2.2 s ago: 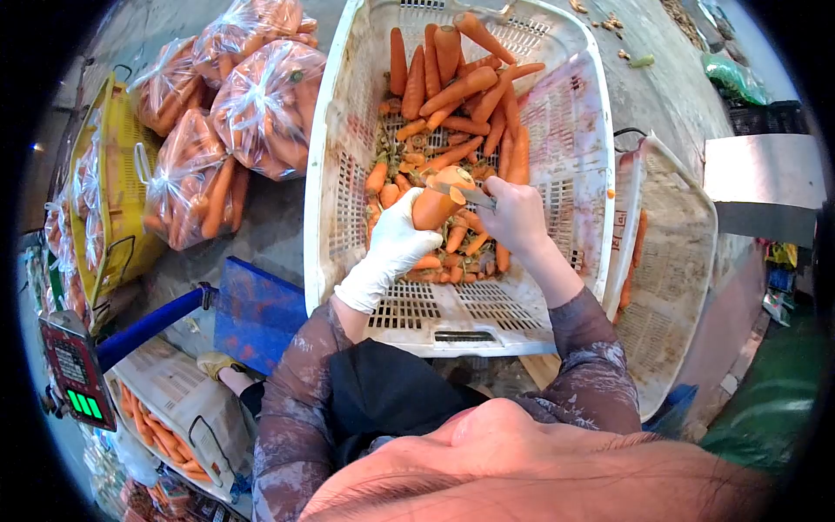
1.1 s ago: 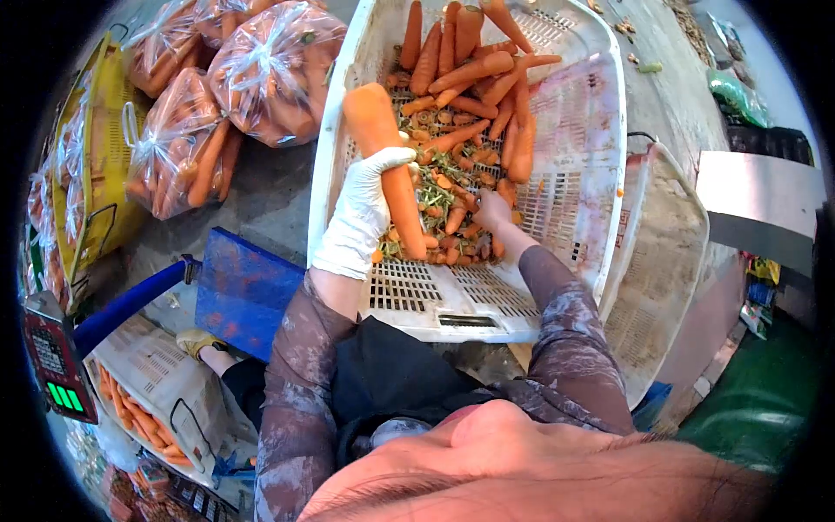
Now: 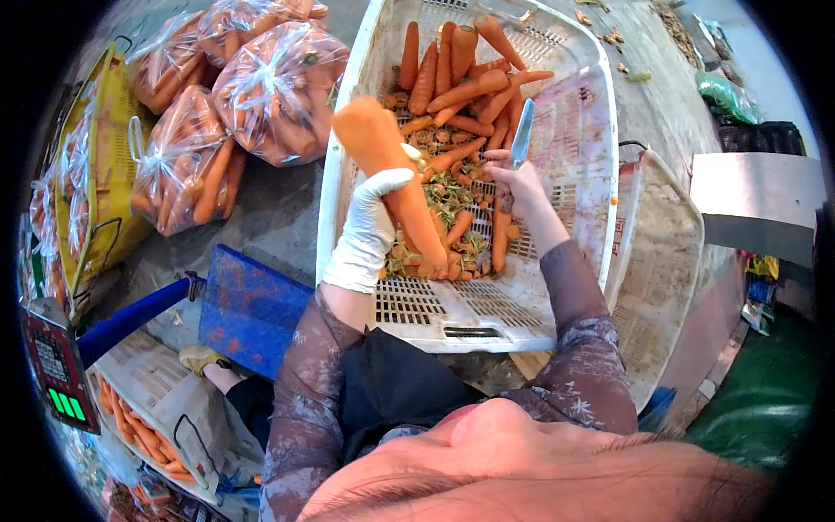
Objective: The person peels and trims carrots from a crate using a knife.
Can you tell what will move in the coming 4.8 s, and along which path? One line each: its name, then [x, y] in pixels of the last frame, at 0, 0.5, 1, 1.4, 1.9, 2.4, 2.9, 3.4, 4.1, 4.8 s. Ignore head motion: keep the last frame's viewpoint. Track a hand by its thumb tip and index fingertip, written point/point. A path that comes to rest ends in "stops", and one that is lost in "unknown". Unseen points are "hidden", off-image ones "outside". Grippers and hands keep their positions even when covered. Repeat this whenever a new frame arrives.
small knife: [522, 136] [541, 153] [563, 172] hidden hidden hidden [563, 218] [547, 210] [500, 225] [544, 216]
large thick carrot: [391, 183] [386, 185] [338, 258] [233, 485] [171, 487] hidden hidden hidden hidden hidden
slender carrot: [428, 222] [411, 174] [387, 239] [245, 464] [165, 497] hidden hidden hidden hidden hidden
long carrot: [457, 154] [466, 149] [534, 232] [526, 264] [523, 241] [503, 261] [517, 281] [445, 260] [413, 239] [483, 292]
left hand: [402, 174]/[413, 156] [388, 172]/[410, 153] [298, 259]/[352, 196] [213, 501]/[201, 464] [170, 512]/[163, 482] [298, 408]/[316, 375] [501, 231]/[501, 231] [417, 229]/[423, 203] [383, 235]/[381, 205] [507, 272]/[468, 241]
right hand: [485, 166]/[485, 165] [445, 168]/[436, 158] [548, 186]/[525, 187] [551, 230]/[520, 224] [551, 193]/[516, 183] [520, 236]/[496, 221] [532, 244]/[511, 228] [500, 243]/[493, 230] [485, 253]/[486, 253] [509, 251]/[505, 255]

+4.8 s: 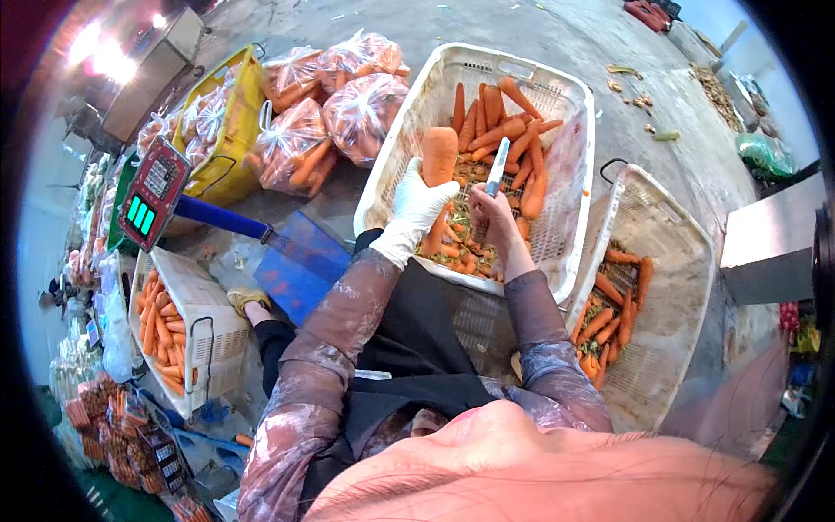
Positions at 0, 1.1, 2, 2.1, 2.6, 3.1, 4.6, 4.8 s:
small knife: [497, 170] [468, 189] [499, 183] [502, 171] [459, 208] [446, 207] hidden hidden
long carrot: [437, 183] [447, 216] [452, 219] [453, 220] [436, 195] [425, 192] [338, 211] [222, 298]
left hand: [456, 179]/[440, 169] [447, 182]/[458, 185] [452, 188]/[463, 194] [455, 189]/[464, 195] [428, 165]/[444, 172] [413, 161]/[428, 164] [322, 186]/[351, 182] [210, 278]/[224, 271]
right hand: [473, 190]/[473, 196] [481, 198]/[482, 195] [496, 195]/[498, 200] [501, 193]/[503, 200] [459, 209]/[461, 207] [461, 211]/[463, 206] [489, 209]/[494, 207] [477, 216]/[485, 215]

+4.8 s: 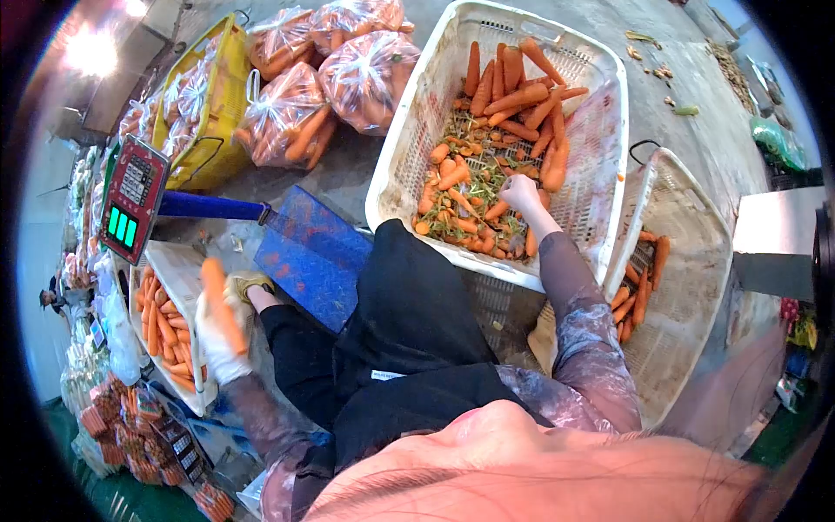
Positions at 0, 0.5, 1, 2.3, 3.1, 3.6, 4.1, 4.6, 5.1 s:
small knife: hidden hidden hidden hidden [523, 87] [526, 138] [559, 149] [528, 117] [546, 137]
thick carrot with green top: [453, 176] [453, 176] [470, 177] [418, 102] [456, 125] [475, 133] [475, 141] [475, 140] [484, 147]
tapered carrot: [428, 197] [428, 197] hidden hidden [491, 147] [502, 152] [501, 165] [450, 201] [450, 206]
left hand: [207, 287]/[221, 275] [192, 261]/[196, 256] [431, 111]/[441, 113] [427, 96]/[428, 85] [464, 118]/[476, 120] [481, 151]/[486, 136] [481, 161]/[488, 136] [482, 155]/[476, 144] [487, 165]/[482, 146]
right hand: [498, 191]/[507, 190] [447, 158]/[463, 159] [464, 157]/[468, 151] [444, 165]/[454, 162] [506, 111]/[510, 103] [532, 154]/[540, 158] [555, 161]/[559, 168] [504, 143]/[511, 143] [532, 138]/[535, 141]

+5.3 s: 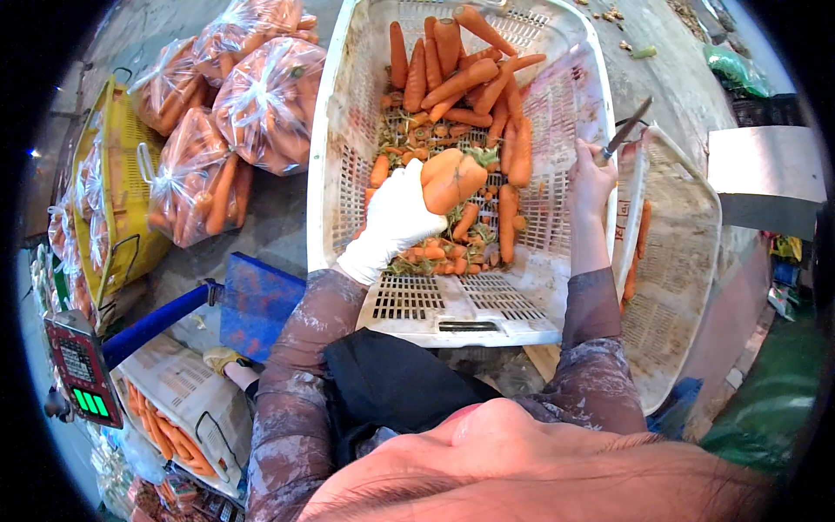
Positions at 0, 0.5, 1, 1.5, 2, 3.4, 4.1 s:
small knife: [624, 132] [500, 138] [504, 173] [488, 164] [513, 149] [399, 164] [383, 163]
thick carrot with green top: [446, 187] [441, 201] [444, 206] [443, 180] [441, 169] [205, 416] hidden
tapered carrot: [432, 167] [428, 173] [431, 181] [429, 159] hidden [220, 401] hidden
stout blemished carrot: [380, 171] [380, 171] [380, 171] [380, 171] [380, 171] [380, 171] [374, 211]
left hand: [438, 215]/[422, 166] [428, 214]/[413, 155] [429, 219]/[419, 165] [441, 206]/[423, 170] [443, 206]/[426, 160] [192, 397]/[189, 382] [170, 408]/[167, 400]
right hand: [574, 140]/[574, 148] [485, 183]/[480, 171] [503, 216]/[506, 210] [501, 175]/[510, 174] [513, 162]/[518, 166] [411, 191]/[404, 202] [376, 182]/[383, 190]

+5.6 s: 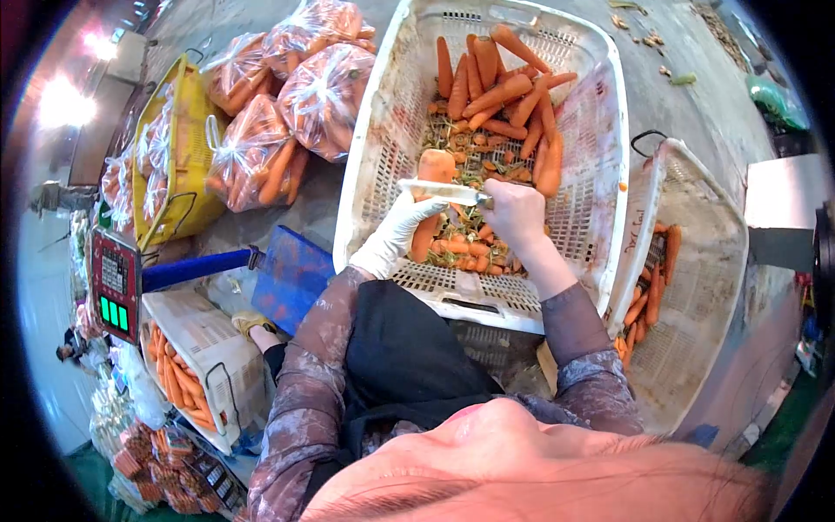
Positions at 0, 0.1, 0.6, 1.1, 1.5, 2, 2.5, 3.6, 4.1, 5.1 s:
small knife: [446, 192] [440, 195] [472, 197] [486, 167] [463, 173] [529, 162] [489, 150] [433, 197] [433, 199] [540, 160]
stout blemished carrot: [429, 202] [438, 200] [442, 192] [406, 196] [424, 204] [412, 194] [395, 169] [383, 181] [393, 182] [386, 176]
left hand: [446, 201]/[443, 187] [455, 206]/[452, 192] [454, 226]/[452, 201] [400, 166]/[431, 178] [412, 171]/[442, 181] [409, 172]/[434, 176] [406, 186]/[399, 158] [386, 184]/[424, 175] [395, 186]/[430, 182] [418, 183]/[430, 188]
right hand: [482, 202]/[494, 198] [481, 203]/[491, 198] [491, 203]/[493, 197] [488, 183]/[496, 184] [494, 189]/[500, 181] [519, 172]/[529, 177] [473, 182]/[476, 197] [458, 191]/[467, 192] [460, 197]/[460, 194] [543, 187]/[551, 189]

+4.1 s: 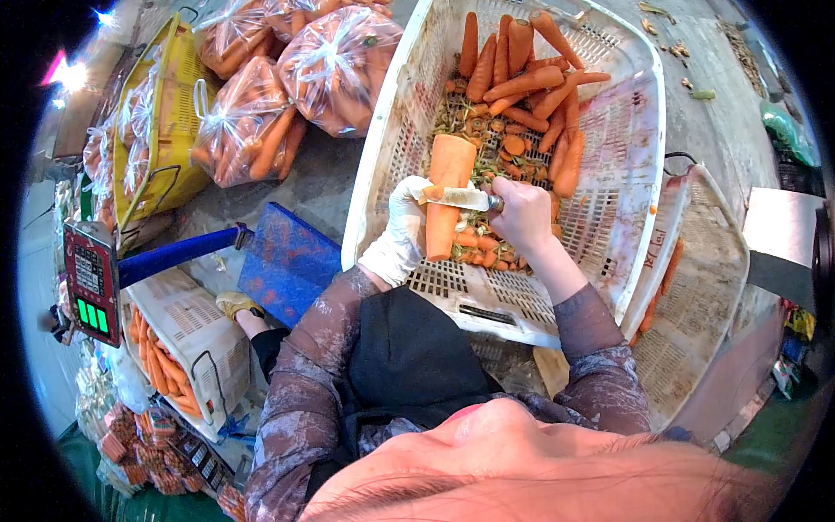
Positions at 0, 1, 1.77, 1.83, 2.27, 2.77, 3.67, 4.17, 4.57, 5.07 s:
small knife: [462, 198] [563, 159] [536, 145] [552, 143] [572, 152] [605, 167] [593, 177] [597, 148] hidden hidden
stout blemished carrot: [446, 194] [441, 191] [445, 171] [438, 172] [412, 161] [210, 391] hidden hidden hidden hidden
plump carrot: [569, 166] [572, 160] [472, 196] [462, 195] [443, 174] [236, 389] hidden hidden hidden hidden
long carrot: [541, 235] [541, 235] [541, 235] [541, 235] [535, 233] [493, 222] [514, 266] [510, 207] [452, 148] [421, 127]
left hand: [424, 183]/[462, 181] [451, 182]/[461, 187] [444, 159]/[471, 157] [440, 158]/[466, 158] [395, 139]/[449, 141] [205, 352]/[192, 364] [436, 299]/[436, 239] [530, 203]/[526, 208] [469, 134]/[472, 139] [440, 110]/[441, 117]
right hand: [492, 200]/[493, 197] [563, 188]/[570, 191] [523, 173]/[513, 182] [534, 174]/[538, 180] [533, 206]/[546, 203] [560, 228]/[559, 203] [569, 222]/[549, 215] [564, 182]/[560, 177] [552, 180]/[551, 195] [493, 269]/[504, 266]

